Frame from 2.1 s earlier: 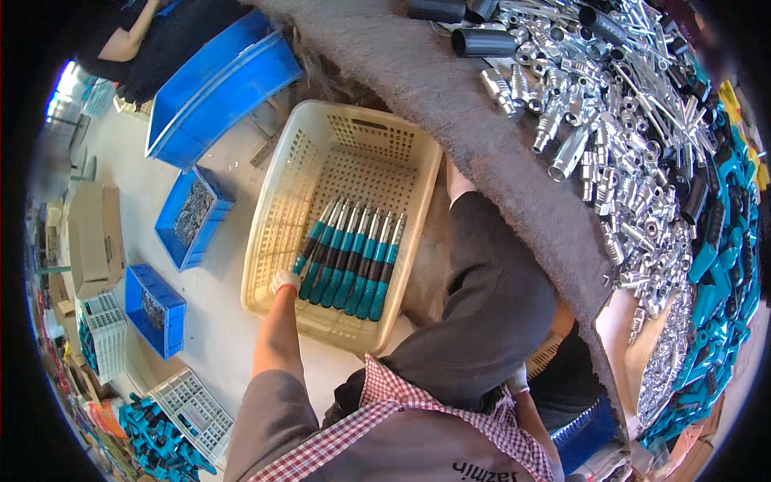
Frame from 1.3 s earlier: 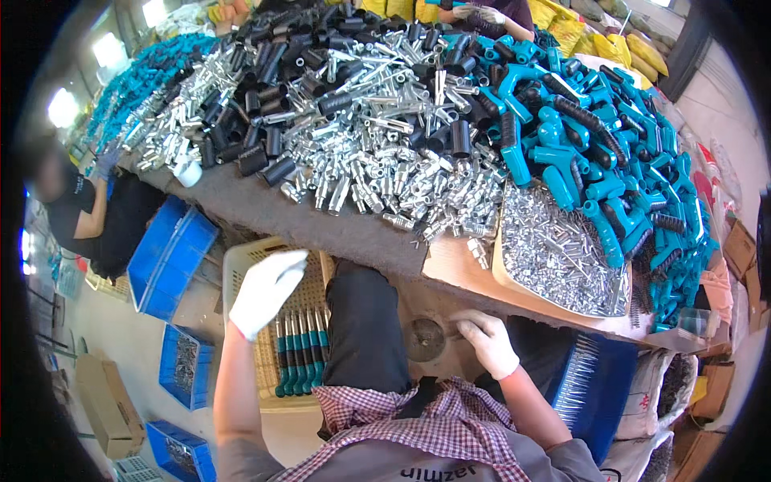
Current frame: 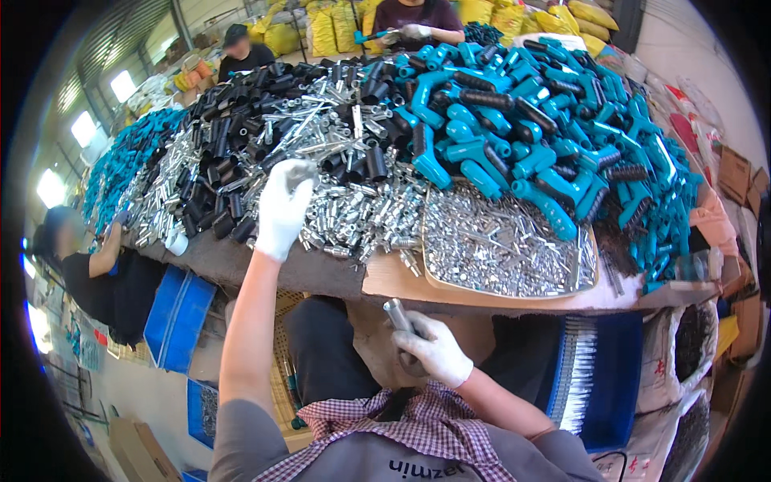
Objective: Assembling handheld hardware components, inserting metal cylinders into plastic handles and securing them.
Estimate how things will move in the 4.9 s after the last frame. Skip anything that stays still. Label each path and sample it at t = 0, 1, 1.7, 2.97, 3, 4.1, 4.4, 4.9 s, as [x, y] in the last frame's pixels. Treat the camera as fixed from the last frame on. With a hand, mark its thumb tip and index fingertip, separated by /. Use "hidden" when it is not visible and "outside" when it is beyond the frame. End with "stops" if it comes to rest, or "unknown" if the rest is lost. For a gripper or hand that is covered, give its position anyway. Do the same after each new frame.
slotted metal cylinder: [401, 328] [359, 339] [381, 358] [415, 363] [415, 363] [393, 335] [396, 336] [390, 365]
thin metal rod with cylindrical head: hidden hidden hidden hidden hidden [437, 367] [434, 367] [488, 342]
short wire spring: hidden hidden [459, 362] [450, 351] [451, 350] [419, 302] [421, 306] [432, 352]
left hand: [305, 187]/[307, 177] [376, 355]/[365, 344] [380, 375]/[361, 361] [412, 380]/[413, 355] [412, 377]/[412, 353] [392, 356]/[388, 326] [392, 357]/[389, 329] [384, 382]/[384, 353]
right hand: [391, 337]/[388, 329] [408, 242]/[437, 223] [469, 373]/[465, 358] [458, 312]/[452, 302] [469, 281]/[467, 271] [437, 378]/[429, 359] [434, 378]/[429, 366] [508, 344]/[505, 337]

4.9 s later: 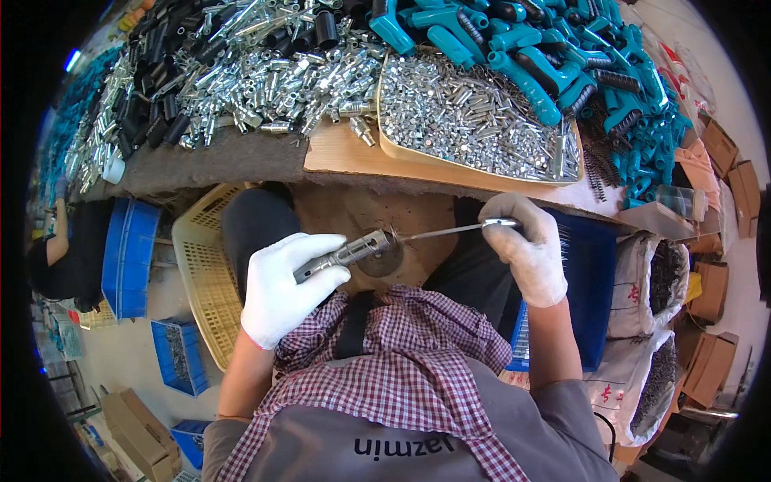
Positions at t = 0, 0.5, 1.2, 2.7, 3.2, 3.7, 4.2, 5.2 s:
slotted metal cylinder: [343, 255] [355, 268] [372, 273] [363, 258] [366, 259] [375, 260] [377, 259] [367, 308]
thin metal rod with cylindrical head: [464, 228] [461, 235] [436, 251] hidden hidden hidden hidden hidden
teal plastic handle: hidden hidden hidden hidden [581, 149] [595, 163] [484, 244] [406, 300]
short wire spring: [395, 237] [405, 253] hidden hidden hidden hidden hidden hidden
left hand: [337, 277]/[336, 240] [350, 291]/[351, 246] [372, 294]/[375, 248] [358, 276]/[359, 248] [362, 277]/[360, 247] [369, 276]/[369, 248] [372, 279]/[373, 246] [394, 331]/[401, 280]
right hand: [488, 230]/[484, 223] [472, 241]/[470, 229] [427, 264]/[429, 249] [609, 161]/[606, 159] [583, 150]/[579, 136] [609, 147]/[600, 142] [508, 258]/[495, 213] [422, 302]/[408, 276]

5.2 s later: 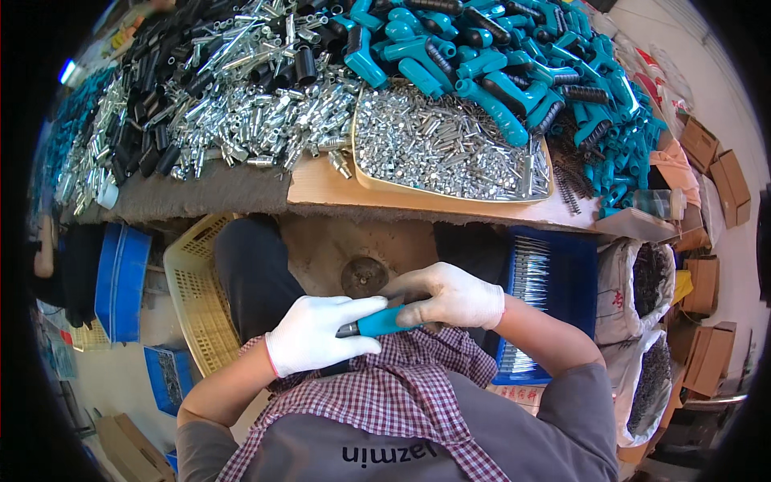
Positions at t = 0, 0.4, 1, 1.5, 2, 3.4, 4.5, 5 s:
slotted metal cylinder: [349, 329] [356, 329] [379, 307] [399, 287] [390, 284] [373, 293] hidden [385, 290]
teal plastic handle: [385, 321] [393, 322] [379, 327] [394, 290] [382, 289] [366, 296] [365, 306] [377, 293]
left hand: [376, 350]/[380, 302] [383, 350]/[387, 303] [396, 348]/[404, 298] [384, 321]/[383, 275] [371, 315]/[374, 275] [351, 331]/[351, 278] [367, 323]/[360, 294] [358, 326]/[361, 278]
right hand: [400, 322]/[387, 298] [406, 329]/[394, 293] [392, 328]/[381, 291] [489, 177]/[494, 173] [425, 272]/[420, 262] [420, 310]/[408, 280] [398, 299]/[390, 288] [433, 268]/[420, 257]

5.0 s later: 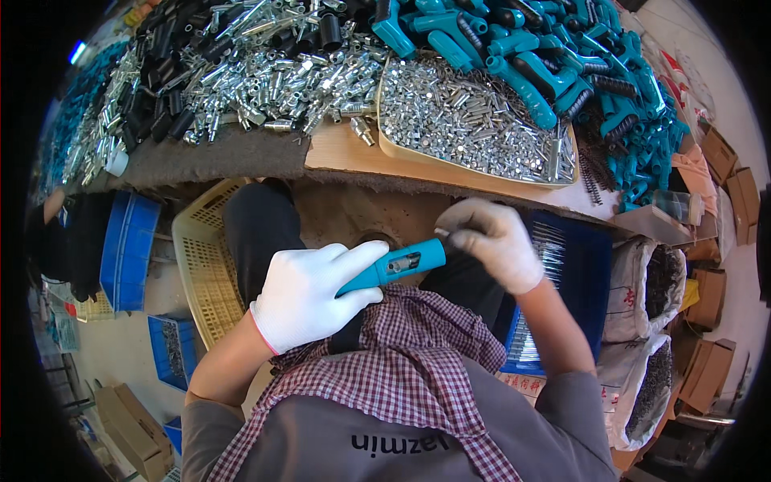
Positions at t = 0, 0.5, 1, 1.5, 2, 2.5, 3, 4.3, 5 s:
slotted metal cylinder: [401, 264] [412, 270] [417, 276] [416, 275] [413, 274] [408, 276] hidden [388, 245] [398, 246]
teal plastic handle: [393, 266] [403, 273] [408, 277] [407, 276] [405, 275] [402, 276] [405, 260] [386, 248] [394, 249]
left hand: [370, 300]/[377, 250] [382, 306]/[389, 255] [386, 307]/[394, 259] [386, 309]/[394, 258] [385, 308]/[392, 258] [380, 306]/[390, 256] [383, 294]/[388, 242] [370, 279]/[368, 233] [388, 278]/[384, 237]
right hand: [452, 245]/[439, 232] [401, 272]/[396, 258] [401, 279]/[397, 264] [400, 274]/[393, 265] [399, 278]/[391, 266] [413, 283]/[398, 251] [423, 254]/[412, 241] [450, 134]/[454, 124] [462, 136]/[467, 128]

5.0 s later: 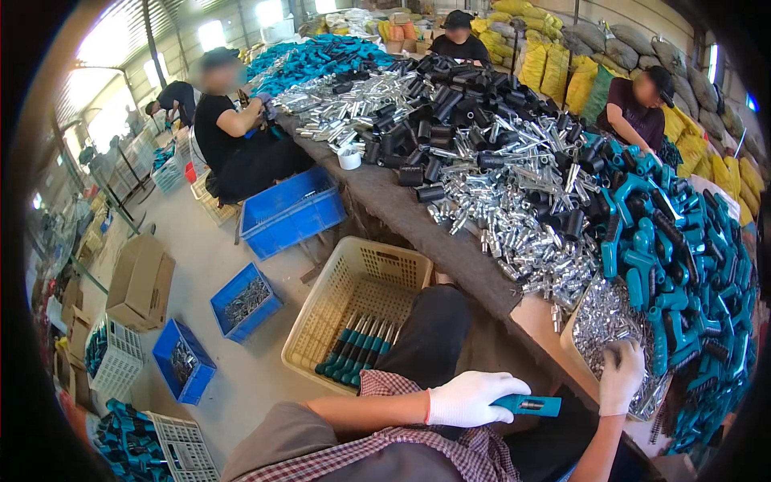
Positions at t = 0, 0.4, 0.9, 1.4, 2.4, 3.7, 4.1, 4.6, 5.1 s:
slotted metal cylinder: [530, 405] [536, 411] [529, 395] hidden hidden [547, 369] [547, 380] [547, 400] [484, 401]
teal plastic handle: [526, 405] [531, 411] [528, 393] [528, 406] [532, 395] [543, 370] [544, 382] [543, 401] [535, 364]
left hand: [509, 420]/[525, 393] [514, 424]/[530, 397] [503, 407]/[535, 371] [499, 411]/[548, 374] [501, 407]/[525, 387] [526, 388]/[538, 363] [522, 396]/[539, 373] [523, 409]/[539, 392] [518, 374]/[530, 366]
right hand: [608, 355]/[614, 351] [605, 356]/[612, 352] [581, 373]/[582, 368] [526, 415]/[534, 398] [599, 341]/[601, 338] [552, 392]/[560, 388] [539, 398]/[552, 395] [538, 404]/[552, 390] [528, 368]/[537, 358]

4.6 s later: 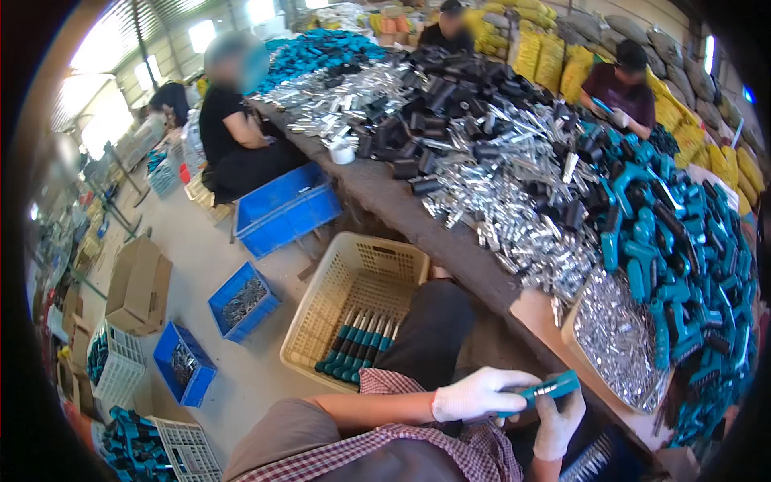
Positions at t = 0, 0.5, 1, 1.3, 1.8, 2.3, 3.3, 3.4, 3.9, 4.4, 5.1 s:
slotted metal cylinder: [546, 389] [481, 394] [465, 354] [463, 360] [467, 393] [483, 422] hidden hidden hidden hidden hidden
teal plastic handle: [542, 390] [532, 353] [496, 310] [501, 320] [516, 360] [516, 404] hidden hidden hidden hidden hidden
black grip sleeve: [573, 214] [573, 214] [564, 205] [566, 204] [581, 334] [560, 383] [531, 416] [529, 415] [534, 414] [537, 411] [538, 404]
long black coil spring: hidden hidden hidden hidden hidden hidden [656, 397] [653, 397] [653, 395] [658, 395] [648, 376]
left hand: [522, 400]/[538, 382] [514, 365]/[526, 356] [478, 312]/[500, 313] [482, 322]/[501, 321] [502, 362]/[513, 354] [523, 388]/[534, 390] [519, 429]/[528, 407] [517, 427]/[528, 406] [530, 430]/[527, 402] [528, 426]/[529, 397] [521, 417]/[534, 392]
right hand: [537, 394]/[550, 379] [524, 359]/[533, 348] [562, 213]/[576, 214] [560, 203]/[571, 199] [593, 346]/[594, 311] [556, 398]/[571, 357] [650, 405]/[658, 408] [648, 404]/[656, 405] [652, 403]/[660, 400] [654, 392]/[664, 388] [643, 377]/[652, 366]

